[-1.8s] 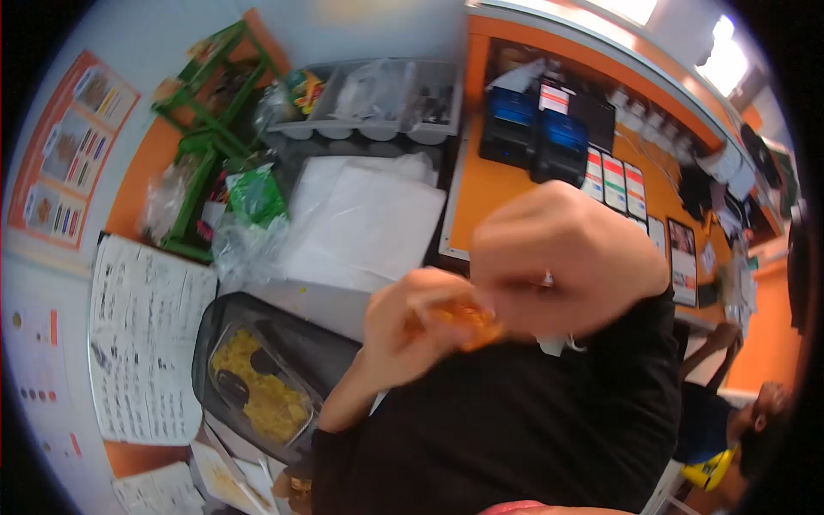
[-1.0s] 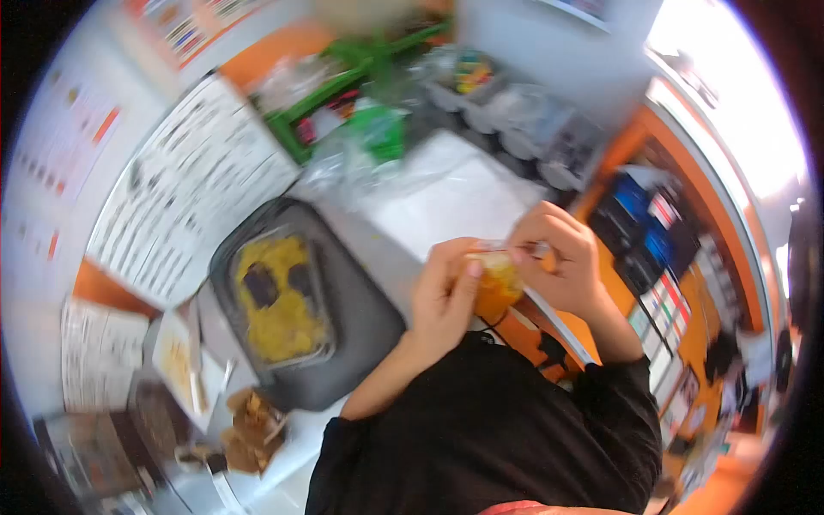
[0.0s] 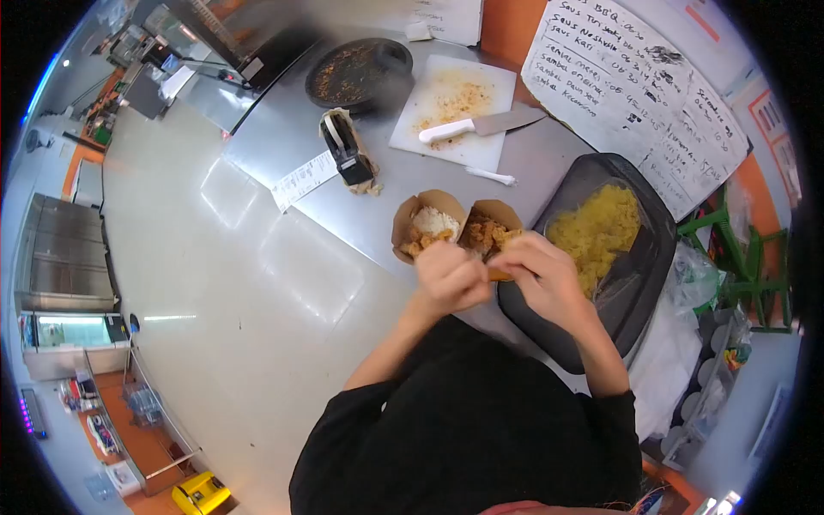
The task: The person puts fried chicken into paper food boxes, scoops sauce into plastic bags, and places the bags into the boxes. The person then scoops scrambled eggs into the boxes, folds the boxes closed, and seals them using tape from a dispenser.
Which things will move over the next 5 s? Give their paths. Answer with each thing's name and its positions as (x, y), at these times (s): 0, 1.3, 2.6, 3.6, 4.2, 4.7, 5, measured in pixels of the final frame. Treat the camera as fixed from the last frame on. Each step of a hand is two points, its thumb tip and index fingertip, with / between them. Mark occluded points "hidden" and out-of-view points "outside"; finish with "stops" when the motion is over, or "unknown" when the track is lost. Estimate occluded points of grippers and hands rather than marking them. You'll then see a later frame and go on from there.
small plastic bag of orange sauce: (500, 268) (448, 239) stops
black mesh food cover: (592, 257) (592, 257) (650, 268) (690, 195) stops
gray measuring scoop: (623, 266) (623, 266) (623, 266) (626, 268) (636, 262) (601, 232) (587, 236)
left hand: (481, 269)/(475, 272) (439, 226)/(435, 220) (608, 177)/(611, 167) (557, 264)/(588, 221) (570, 233)/(583, 205) (571, 232)/(588, 212) (575, 230)/(590, 212)
right hand: (509, 267)/(499, 260) (546, 271)/(546, 258) (675, 413)/(682, 397) (606, 281)/(608, 281) (612, 262)/(617, 268) (598, 255)/(597, 257) (588, 257)/(583, 258)

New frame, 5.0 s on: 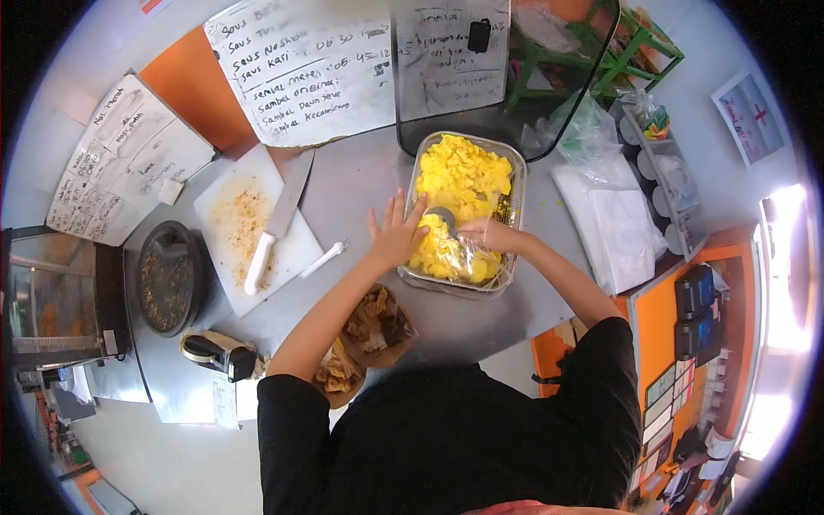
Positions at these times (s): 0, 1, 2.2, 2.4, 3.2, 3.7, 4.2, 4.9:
gray measuring scoop: (440, 219) (453, 220) (537, 247) (455, 279) (352, 353) (492, 225) (478, 216) (441, 200)
left hand: (425, 229)/(422, 197) (425, 259)/(410, 222) (294, 328)/(284, 285) (258, 367)/(261, 354) (331, 370)/(343, 352) (326, 339)/(338, 318) (434, 253)/(416, 205) (429, 261)/(419, 210)
right hand: (458, 238)/(456, 238) (465, 244)/(463, 240) (567, 252)/(567, 272) (508, 271)/(510, 296) (413, 366)/(385, 341) (540, 257)/(529, 235) (494, 247)/(496, 244) (463, 230)/(456, 216)

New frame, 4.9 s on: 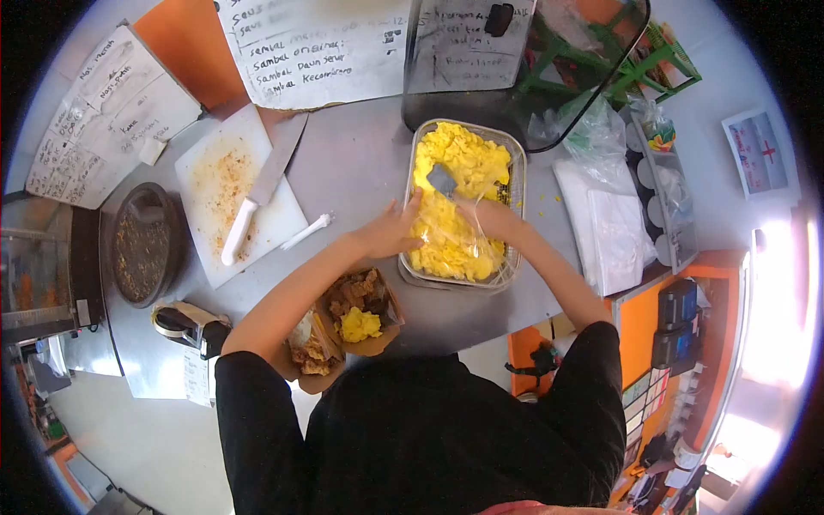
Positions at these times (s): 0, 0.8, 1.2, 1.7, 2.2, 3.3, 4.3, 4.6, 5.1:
gray measuring scoop: (442, 180) (467, 195) (433, 210) (516, 209) (440, 281) (286, 334) (290, 333) (291, 335) (286, 341)
left hand: (422, 243)/(416, 188) (423, 239)/(411, 192) (423, 235)/(409, 188) (387, 258)/(379, 194) (236, 348)/(240, 328) (273, 368)/(261, 351) (288, 354)/(263, 346) (282, 364)/(264, 354) (268, 368)/(254, 359)
right hand: (460, 214)/(454, 199) (469, 221)/(469, 212) (451, 222)/(445, 222) (540, 231)/(523, 233) (487, 291)/(471, 308) (317, 358)/(307, 343) (311, 349)/(321, 345) (314, 355)/(321, 348) (308, 353)/(310, 362)

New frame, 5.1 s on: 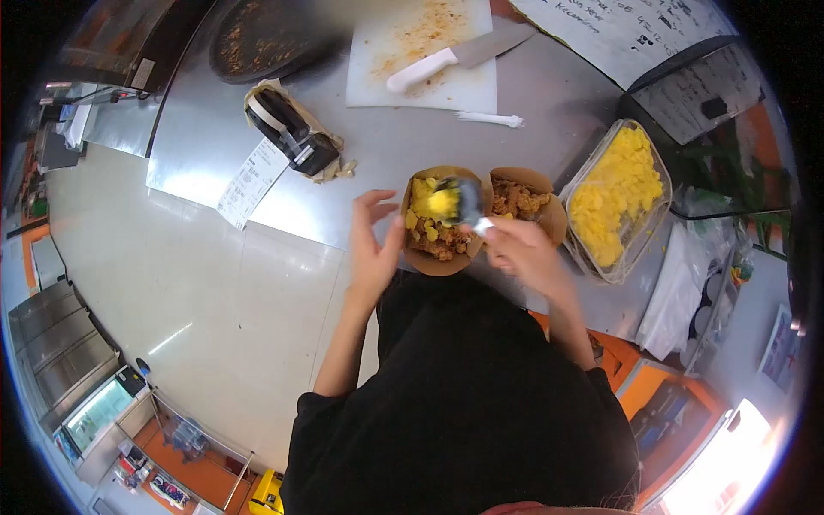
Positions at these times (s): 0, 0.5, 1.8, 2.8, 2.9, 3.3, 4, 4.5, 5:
gray measuring scoop: (463, 202) (636, 212) (593, 215) (588, 222) (559, 222) (518, 230) (650, 254) (632, 211) (624, 206)
left hand: (404, 219)/(390, 198) (411, 255)/(409, 258) (416, 233)/(423, 224) (396, 206)/(417, 184) (379, 202)/(395, 176) (402, 207)/(404, 184) (454, 263)/(444, 229) (433, 258)/(422, 219) (432, 260)/(417, 218)
right hand: (489, 230)/(470, 241) (651, 258)/(631, 241) (612, 254)/(591, 244) (602, 262)/(587, 252) (575, 259)/(566, 249) (537, 273)/(531, 256) (644, 274)/(641, 273) (633, 229)/(626, 232) (636, 227)/(627, 230)

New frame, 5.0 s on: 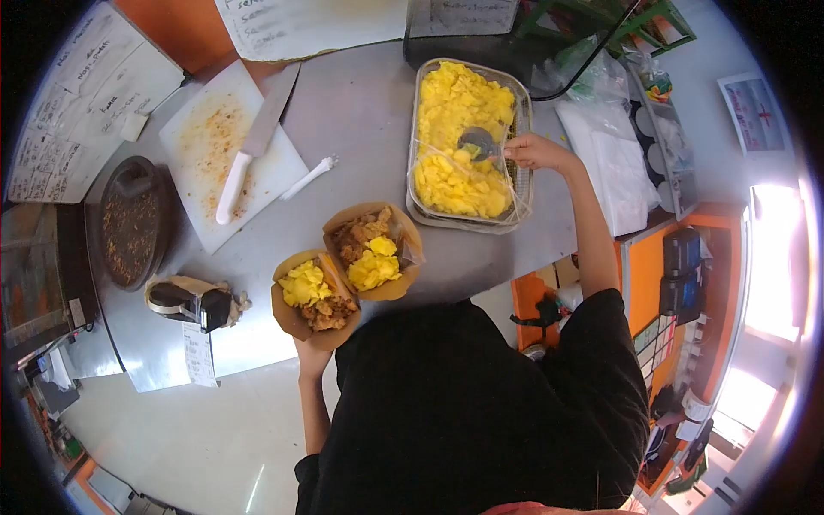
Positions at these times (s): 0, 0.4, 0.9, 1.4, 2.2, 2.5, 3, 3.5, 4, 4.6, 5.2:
gray measuring scoop: (478, 144) (472, 151) (471, 159) (516, 152) (302, 271) (317, 217) (294, 268) (505, 144) (497, 170) (497, 148) (499, 153)
right hand: (502, 152)/(499, 161) (501, 157)/(512, 166) (511, 170)/(507, 173) (555, 184)/(534, 176) (329, 276)/(325, 272) (355, 249)/(344, 235) (332, 278)/(329, 269) (525, 180)/(511, 174) (519, 195)/(520, 191) (512, 172)/(512, 165) (641, 63)/(636, 53)

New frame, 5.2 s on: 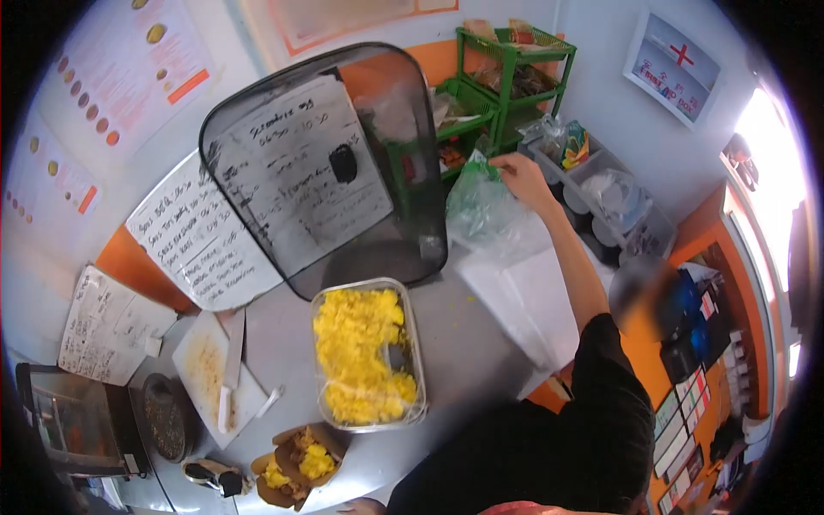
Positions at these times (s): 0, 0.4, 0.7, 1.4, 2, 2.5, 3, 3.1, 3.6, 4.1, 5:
small zip bag of green sauce: hidden hidden hidden (448, 85) (257, 497) (265, 468) (282, 475) (282, 473) (284, 466) (270, 471) (274, 469)
small zip bag of green sauce: hidden hidden hidden (446, 86) (262, 437) (262, 424) (290, 448) (302, 458) (318, 456) (313, 459) (303, 463)
left hand: (342, 478)/(324, 482) (389, 401)/(371, 402) (402, 401)/(390, 405) (402, 436)/(392, 427) (268, 503)/(260, 494) (265, 477)/(254, 468) (289, 483)/(285, 481) (288, 480)/(282, 477) (285, 472)/(283, 472) (297, 488)/(282, 478) (294, 487)/(283, 480)
right hand: (502, 168)/(493, 160) (457, 105)/(453, 91) (451, 116)/(451, 111) (448, 104)/(456, 94) (256, 437)/(255, 430) (265, 425)/(264, 415) (295, 438)/(291, 437) (299, 445)/(296, 446) (323, 449)/(324, 450) (312, 456)/(315, 453) (310, 467)/(296, 457)

